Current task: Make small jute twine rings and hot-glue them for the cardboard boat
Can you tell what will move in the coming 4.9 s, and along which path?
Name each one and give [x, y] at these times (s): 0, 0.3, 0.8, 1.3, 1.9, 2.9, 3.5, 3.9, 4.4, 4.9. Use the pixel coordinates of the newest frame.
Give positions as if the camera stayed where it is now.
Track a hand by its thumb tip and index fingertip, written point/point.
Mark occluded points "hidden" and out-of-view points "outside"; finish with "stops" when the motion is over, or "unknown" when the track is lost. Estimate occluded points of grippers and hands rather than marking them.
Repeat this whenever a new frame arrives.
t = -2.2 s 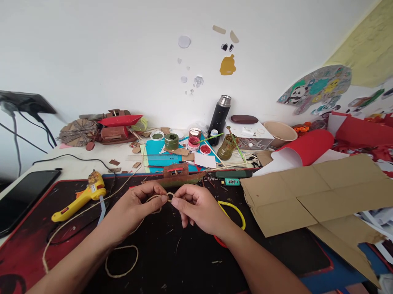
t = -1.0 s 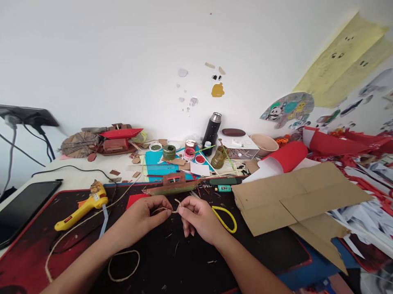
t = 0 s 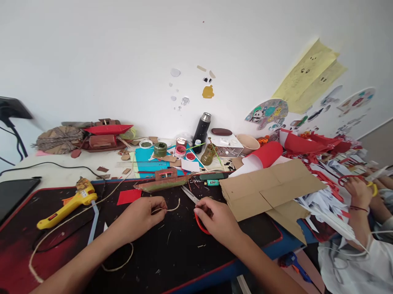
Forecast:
long jute twine strand: [166, 210] [165, 208] [166, 206] [167, 198] [164, 199] [144, 181] [150, 185] [150, 186] [160, 193] [162, 196]
scissors with red and yellow handles: [200, 207] [200, 209] [201, 213] [207, 227] [181, 223] [168, 212] [174, 215] [175, 214] [175, 216] [178, 220]
left hand: [166, 213]/[162, 217] [168, 209]/[162, 215] [170, 207]/[162, 213] [170, 198]/[162, 206] [168, 199]/[164, 205] [145, 181]/[142, 189] [151, 185]/[146, 194] [150, 186]/[146, 194] [155, 195]/[157, 199] [158, 199]/[156, 206]
right hand: [196, 209]/[195, 209] [203, 218]/[201, 207] [208, 223]/[203, 213] [208, 238]/[208, 230] [188, 236]/[183, 228] [165, 223]/[156, 221] [172, 224]/[159, 227] [176, 221]/[161, 227] [166, 223]/[161, 228] [159, 230]/[164, 233]

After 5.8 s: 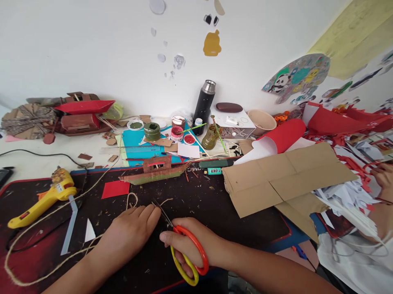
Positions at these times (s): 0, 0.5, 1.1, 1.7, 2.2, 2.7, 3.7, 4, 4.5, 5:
long jute twine strand: [134, 197] [131, 197] [163, 216] [163, 221] [166, 221] [165, 214] [136, 198] [145, 192] [155, 195] [169, 202]
scissors with red and yellow handles: [174, 229] [173, 230] [181, 216] [177, 217] [179, 216] [183, 209] [187, 220] [175, 215] [178, 211] [178, 211]
short cut piece of jute twine: hidden [165, 201] [165, 201] [165, 201] [165, 201] [165, 201] [144, 199] [152, 193] [163, 195] [172, 197]
left hand: [144, 217]/[152, 226] [147, 206]/[149, 209] [161, 216]/[164, 224] [169, 221]/[169, 234] [170, 222]/[167, 237] [157, 215]/[158, 218] [145, 201]/[139, 210] [154, 195]/[149, 207] [166, 194]/[160, 206] [183, 202]/[170, 218]
right hand: [158, 238]/[166, 247] [157, 242]/[168, 245] [162, 219]/[167, 219] [162, 221]/[166, 221] [167, 222]/[170, 222] [174, 212]/[174, 214] [176, 238]/[186, 226] [180, 231]/[177, 217] [175, 213]/[174, 205] [172, 199]/[171, 199]

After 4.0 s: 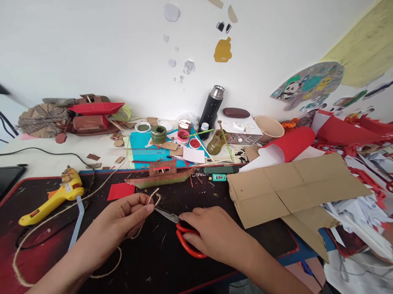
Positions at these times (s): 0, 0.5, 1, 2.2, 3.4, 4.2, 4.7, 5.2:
long jute twine strand: [150, 198] [160, 201] [174, 209] [172, 237] [176, 227] [180, 217] [180, 216] [170, 216]
scissors with red and yellow handles: [179, 222] [189, 226] stops
short cut piece of jute twine: [158, 199] [168, 201] [177, 204] [178, 210] [177, 210] [187, 203] [188, 202] [173, 214]
left hand: [160, 202]/[153, 212] [171, 202]/[164, 212] [188, 212]/[174, 225] [175, 208]/[174, 202] [184, 212]/[175, 217] [189, 219]/[181, 233] [185, 215]/[176, 229] [173, 214]/[163, 228]
right hand: [183, 238]/[180, 224] [179, 221]/[178, 211] [176, 206]/[175, 205] [174, 213]/[179, 220] [175, 218]/[173, 223] [182, 205]/[175, 213] [183, 204]/[178, 212] [175, 209]/[170, 212]

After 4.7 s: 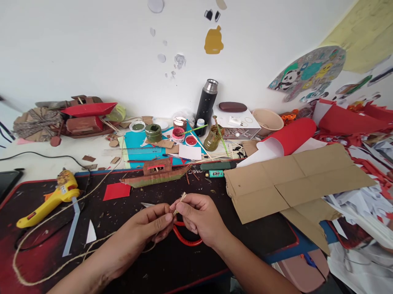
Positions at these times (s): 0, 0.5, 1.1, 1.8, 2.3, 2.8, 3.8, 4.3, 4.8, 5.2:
long jute twine strand: [174, 214] [165, 214] [152, 200] [149, 196] [147, 192] [143, 186] [152, 195] stops
scissors with red and yellow handles: [176, 225] [176, 225] [172, 216] [181, 226] [180, 253] [184, 242] [174, 232] [171, 229] [172, 227] [174, 228]
short cut piece of jute twine: [182, 199] [168, 212] [160, 195] [158, 192] [156, 187] [152, 180] [161, 189] [161, 192] stops
left hand: [178, 213]/[171, 226] [167, 212]/[158, 226] [155, 200]/[150, 206] [156, 196]/[147, 207] [151, 193]/[141, 204] [146, 187]/[139, 201] [148, 198]/[149, 200] [148, 202]/[150, 204] [148, 202]/[148, 202] [147, 202]/[149, 200]
right hand: [175, 202]/[172, 210] [170, 207]/[166, 210] [188, 234]/[180, 218] [192, 244]/[187, 229] [193, 264]/[187, 246] [196, 254]/[174, 241] [169, 247]/[162, 236] [161, 244]/[160, 237] stops

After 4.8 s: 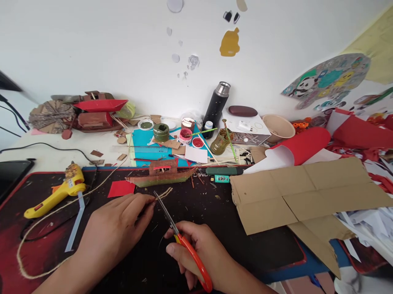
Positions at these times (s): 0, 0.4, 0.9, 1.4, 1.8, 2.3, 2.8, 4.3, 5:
long jute twine strand: [157, 199] [156, 199] [154, 199] [154, 199] [153, 200] [146, 195] [166, 209] [174, 210] [179, 214]
scissors with red and yellow handles: [178, 235] [179, 235] [178, 235] [178, 235] [177, 236] [187, 230] [191, 210] [194, 202] [194, 203]
short cut piece of jute twine: [166, 194] [165, 194] [166, 193] [166, 194] [165, 197] [156, 192] [175, 207] [182, 205] [183, 206]
left hand: [153, 203]/[152, 203] [152, 203]/[153, 201] [153, 202]/[153, 198] [153, 202]/[153, 199] [153, 202]/[153, 205] [144, 198]/[140, 203] [167, 209]/[160, 221] [175, 210]/[170, 223] [183, 215]/[176, 231]
right hand: [161, 251]/[163, 240] [162, 249]/[164, 240] [164, 248]/[165, 240] [163, 248]/[163, 240] [158, 258]/[160, 240] [174, 245]/[173, 236] [178, 212]/[175, 211] [183, 202]/[182, 209] [184, 202]/[183, 210]

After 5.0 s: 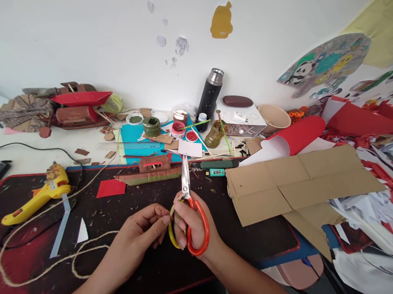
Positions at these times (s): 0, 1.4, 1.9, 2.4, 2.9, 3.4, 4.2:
long jute twine strand: [171, 212] [167, 232] [165, 232] [159, 256] [137, 206] [113, 197] [85, 206]
scissors with red and yellow handles: [187, 199] [178, 212] [176, 215] [172, 221] [182, 228] [144, 272] [131, 247]
left hand: [175, 213]/[170, 228] [176, 208]/[171, 213] [169, 210]/[169, 214] [169, 225]/[164, 231] [125, 192]/[121, 195] [79, 186]/[76, 187] [73, 203]/[72, 210]
right hand: [175, 199]/[176, 207] [162, 219]/[165, 219] [158, 228]/[166, 225] [150, 239]/[164, 232] [182, 232]/[160, 238] outside [141, 233]/[104, 271]

